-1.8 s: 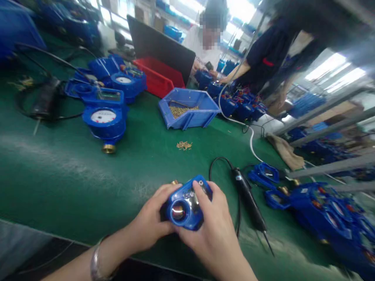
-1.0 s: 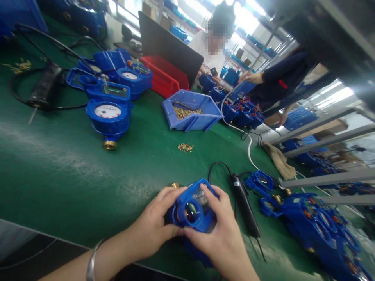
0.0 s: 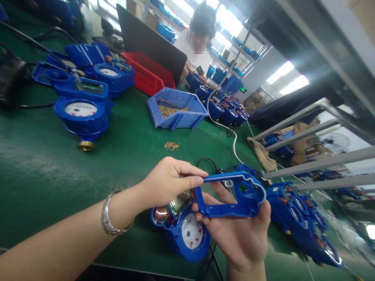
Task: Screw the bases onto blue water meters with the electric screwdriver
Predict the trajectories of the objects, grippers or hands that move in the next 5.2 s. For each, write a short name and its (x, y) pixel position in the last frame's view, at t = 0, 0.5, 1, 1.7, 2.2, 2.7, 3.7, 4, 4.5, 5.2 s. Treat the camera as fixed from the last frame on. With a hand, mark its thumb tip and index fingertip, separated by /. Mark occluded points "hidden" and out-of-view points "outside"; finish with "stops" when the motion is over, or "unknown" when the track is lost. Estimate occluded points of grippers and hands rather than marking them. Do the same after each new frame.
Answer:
blue water meter with brass fittings: (183, 223) (183, 223) (177, 218) (173, 220) (172, 220) (182, 219) (186, 218) (184, 218) (182, 216) (199, 218)
blue meter cover with window: (230, 195) (214, 206) (197, 205) (176, 201) (177, 202) (175, 200) (178, 199) (180, 193) (179, 193) (195, 252)
left hand: (204, 179)/(208, 177) (221, 183)/(189, 184) (169, 212)/(162, 169) (166, 244)/(163, 187) (159, 216)/(165, 188) (171, 205)/(165, 188) (165, 206)/(159, 185) (177, 197)/(170, 181) (178, 196)/(169, 182) (179, 275)/(172, 179)
right hand: (264, 196)/(208, 182) (243, 206)/(199, 190) (189, 231)/(204, 180) (170, 219)/(184, 183) (169, 219)/(179, 186) (182, 211)/(187, 187) (181, 172)/(179, 181) (188, 173)/(183, 182) (187, 172)/(184, 184) (223, 234)/(211, 194)

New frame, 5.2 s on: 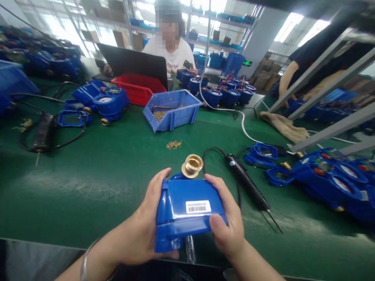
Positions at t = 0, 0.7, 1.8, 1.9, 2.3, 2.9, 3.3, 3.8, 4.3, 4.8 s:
blue water meter with brass fittings: (189, 202) (185, 206) (182, 194) (182, 194) (180, 191) (185, 188) (185, 187) (183, 185) (181, 186) (184, 191)
blue meter cover with window: (189, 233) (183, 236) (175, 221) (174, 222) (172, 216) (181, 212) (181, 209) (176, 207) (174, 209) (178, 215)
left hand: (181, 256)/(163, 173) (180, 252)/(163, 182) (185, 230)/(169, 172) (185, 232)/(169, 172) (181, 224)/(167, 171) (184, 226)/(167, 169) (186, 225)/(172, 170) (185, 221)/(174, 174) (185, 223)/(176, 175) (182, 224)/(175, 181)
right hand: (210, 211)/(203, 179) (195, 242)/(194, 216) (189, 225)/(178, 215) (190, 223)/(178, 213) (195, 217)/(180, 207) (199, 212)/(197, 203) (199, 209)/(194, 202) (198, 207)/(181, 203) (188, 214)/(175, 202) (199, 211)/(190, 204)

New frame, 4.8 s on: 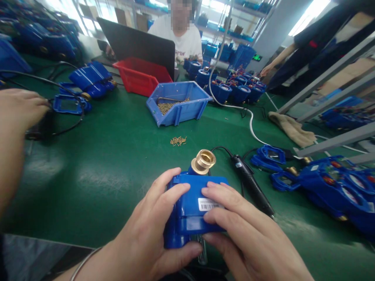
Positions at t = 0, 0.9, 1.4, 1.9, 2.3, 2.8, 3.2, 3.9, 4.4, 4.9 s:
blue water meter with brass fittings: (196, 200) (199, 194) (192, 188) (189, 189) (189, 191) (192, 192) (194, 188) (196, 224) (178, 229) (175, 212)
blue meter cover with window: (190, 229) (198, 223) (191, 216) (192, 218) (195, 221) (193, 219) (193, 215) hidden hidden hidden
left hand: (194, 238)/(187, 187) (187, 231)/(186, 216) (168, 217)/(171, 202) (172, 216)/(181, 201) (176, 217)/(186, 210) (179, 217)/(167, 210) (183, 258)/(176, 162) (177, 275)/(170, 188) (169, 207)/(181, 218) (166, 216)/(171, 194)
right hand: (214, 227)/(204, 217) (202, 232)/(209, 210) (191, 216)/(197, 193) (187, 220)/(190, 197) (188, 221)/(190, 196) (192, 221)/(196, 197) (200, 237)/(203, 192) (212, 257)/(210, 199) (195, 269)/(189, 241) (207, 234)/(190, 229)

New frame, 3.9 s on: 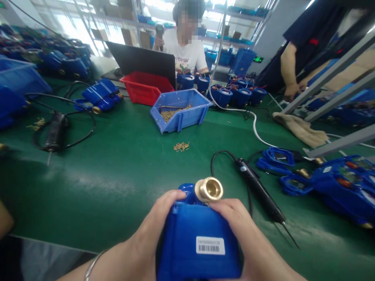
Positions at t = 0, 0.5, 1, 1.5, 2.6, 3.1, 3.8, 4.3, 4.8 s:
blue water meter with brass fittings: (198, 230) (182, 236) (179, 219) (174, 213) (156, 192) stops
small brass screw: hidden hidden hidden hidden (186, 147) (176, 171) (188, 147) hidden hidden
left hand: outside/(172, 194) (172, 214)/(184, 225) (169, 222)/(175, 201) (168, 218)/(174, 199) (145, 188)/(154, 187) (148, 190)/(155, 185) (147, 188)/(156, 185) (149, 189)/(155, 186) (147, 192)/(151, 188)
right hand: (216, 265)/(211, 205) (200, 279)/(192, 248) (211, 241)/(193, 236) (176, 236)/(174, 233) (185, 145)/(185, 148) (173, 168)/(177, 169) (188, 147)/(188, 147) (188, 149)/(189, 149) (185, 149)/(185, 149)

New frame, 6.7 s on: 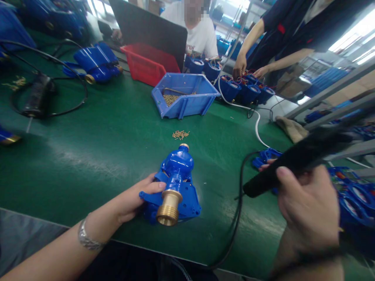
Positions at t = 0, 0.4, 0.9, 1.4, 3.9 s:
black electric screwdriver: (299, 160) (271, 143) (251, 142) (246, 144) (272, 214)
right hand: (272, 166)/(282, 150) (251, 140)/(275, 117) (211, 155)/(222, 143) (210, 155)/(222, 145) (224, 253)/(212, 202)

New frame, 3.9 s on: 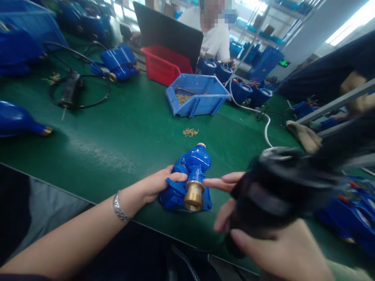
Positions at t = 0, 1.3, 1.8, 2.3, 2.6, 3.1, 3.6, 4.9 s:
blue water meter with brass fittings: (191, 181) (196, 182) stops
black electric screwdriver: (278, 197) hidden hidden (253, 143) (248, 141) (233, 137) (231, 137) hidden
small brass screw: hidden (188, 157) (191, 174) (189, 173) hidden hidden hidden hidden
left hand: (189, 177)/(189, 172) (187, 155)/(188, 157) (188, 172)/(189, 176) (186, 184)/(188, 178) (186, 178)/(175, 166) (190, 179)/(182, 170) (189, 181)/(180, 170) (177, 164)/(176, 165)

